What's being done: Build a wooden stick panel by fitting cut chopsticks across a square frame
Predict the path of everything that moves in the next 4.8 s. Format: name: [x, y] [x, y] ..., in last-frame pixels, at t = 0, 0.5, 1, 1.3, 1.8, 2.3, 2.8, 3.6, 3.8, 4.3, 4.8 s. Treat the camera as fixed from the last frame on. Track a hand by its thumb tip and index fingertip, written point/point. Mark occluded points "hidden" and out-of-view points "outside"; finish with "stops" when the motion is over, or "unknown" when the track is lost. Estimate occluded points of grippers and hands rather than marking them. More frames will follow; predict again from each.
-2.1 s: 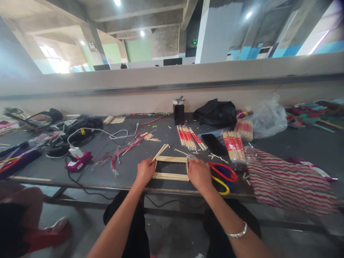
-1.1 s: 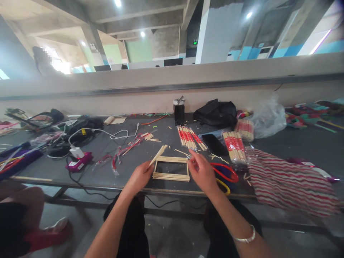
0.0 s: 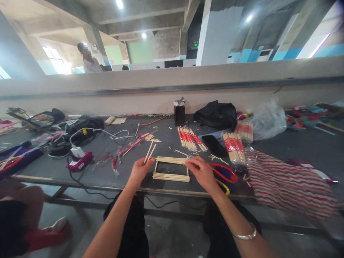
bare wooden chopstick: [150, 155] [153, 155] [154, 156] [156, 156] [156, 157] stops
bare wooden chopstick: [148, 154] [152, 154] [152, 155] [154, 156] [153, 156] [154, 157] stops
left hand: [156, 159]/[156, 161] [157, 161]/[156, 165] [157, 161]/[155, 166] [157, 161]/[152, 167] [155, 161]/[153, 167] stops
right hand: [187, 162]/[185, 164] [185, 162]/[184, 164] [184, 166]/[182, 167] [183, 167]/[182, 169] [183, 167]/[182, 168] [183, 168]/[182, 165] [182, 166]/[182, 167] [184, 165]/[184, 168] stops

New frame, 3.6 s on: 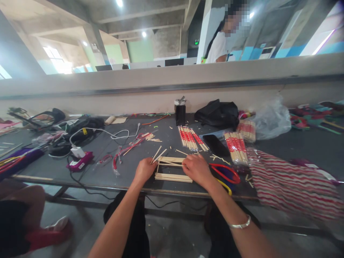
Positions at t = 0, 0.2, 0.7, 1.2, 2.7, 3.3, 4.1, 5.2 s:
bare wooden chopstick: [157, 158] [157, 158] [158, 159] [158, 159] [158, 160] [158, 159] [154, 156] [170, 167]
left hand: [156, 162]/[155, 168] [156, 163]/[155, 168] [157, 163]/[156, 168] [157, 163]/[155, 169] [157, 163]/[153, 170] [157, 163]/[155, 169] [156, 159]/[155, 165] [152, 158]/[152, 161]
right hand: [184, 165]/[184, 168] [185, 164]/[185, 167] [185, 164]/[186, 166] [185, 165]/[186, 168] [194, 168]/[193, 171] [195, 168]/[193, 168] [197, 164]/[193, 160] [184, 169]/[181, 167]

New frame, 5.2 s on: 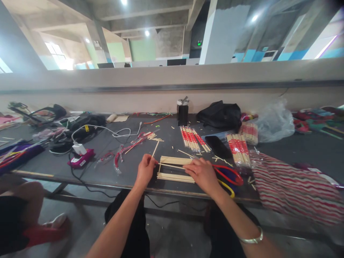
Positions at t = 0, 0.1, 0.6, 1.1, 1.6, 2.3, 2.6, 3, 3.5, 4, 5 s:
bare wooden chopstick: [154, 153] [154, 154] [156, 154] [156, 154] [157, 154] [156, 153] [156, 153] [157, 153] [157, 153] [163, 160] [174, 166]
left hand: [155, 157]/[154, 160] [155, 159]/[155, 161] [156, 160]/[156, 162] [156, 160]/[156, 163] [156, 160]/[157, 163] [155, 159]/[156, 161] [156, 160]/[156, 161] [157, 159]/[157, 162] [157, 159]/[157, 162] [157, 166]/[160, 163] [157, 164]/[160, 165]
right hand: [187, 169]/[184, 167] [187, 170]/[184, 168] [188, 169]/[185, 167] [199, 171]/[196, 170] [197, 172]/[193, 169] [198, 171]/[195, 166] [199, 172]/[194, 164] [198, 171]/[193, 164] [198, 170]/[194, 164] [202, 173]/[199, 161] [190, 168]/[190, 170]

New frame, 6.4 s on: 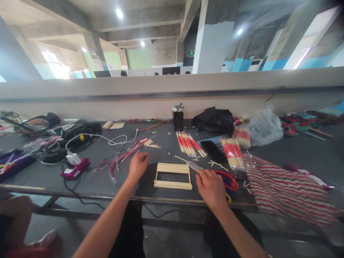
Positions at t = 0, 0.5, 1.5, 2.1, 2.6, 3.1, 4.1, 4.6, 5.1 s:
bare wooden chopstick: [131, 153] [132, 149] [166, 178] [172, 175] stops
left hand: [146, 157]/[149, 155] [124, 152]/[126, 151] [151, 178]/[154, 181] [149, 175]/[153, 173] [150, 176]/[157, 174] stops
right hand: [199, 175]/[195, 171] [199, 174]/[196, 172] [193, 179]/[188, 170] [193, 177]/[191, 177] [192, 176]/[190, 176] [192, 176]/[190, 175] [196, 180]/[192, 178] stops

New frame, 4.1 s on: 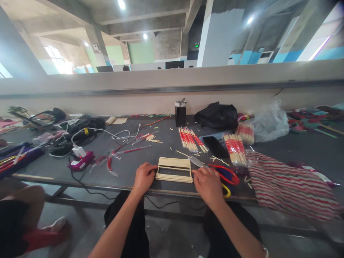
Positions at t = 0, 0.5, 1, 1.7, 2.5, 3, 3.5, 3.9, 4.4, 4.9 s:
left hand: [151, 170]/[158, 168] [152, 170]/[159, 167] [152, 170]/[159, 166] [148, 179]/[153, 174] [152, 184]/[156, 174] [152, 184]/[156, 175] [152, 184]/[156, 174] [153, 184]/[157, 174] [153, 184]/[157, 174] [146, 172]/[145, 180]
right hand: [196, 174]/[192, 172] [195, 173]/[191, 171] [195, 173]/[191, 171] [202, 185]/[197, 175] [198, 189]/[194, 178] [198, 190]/[194, 178] [198, 189]/[193, 178] [198, 189]/[194, 178] [198, 190]/[194, 179] [200, 183]/[203, 193]

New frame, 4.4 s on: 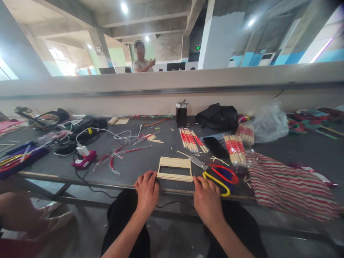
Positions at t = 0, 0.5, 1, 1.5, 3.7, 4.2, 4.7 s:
pair of disposable chopsticks: [202, 142] [202, 142] [202, 142] [205, 138] hidden [208, 237] [167, 155]
clear and red chopstick wrapper: hidden [200, 141] [200, 141] [205, 138] [170, 225] hidden hidden
left hand: [154, 182]/[158, 173] [147, 170]/[147, 178] [144, 142]/[143, 152] [149, 145]/[146, 155] [169, 232]/[167, 242] [198, 225]/[204, 221] [170, 157]/[171, 166]
right hand: [198, 188]/[194, 178] [200, 181]/[203, 191] [208, 146]/[208, 149] [207, 144]/[208, 148] unknown

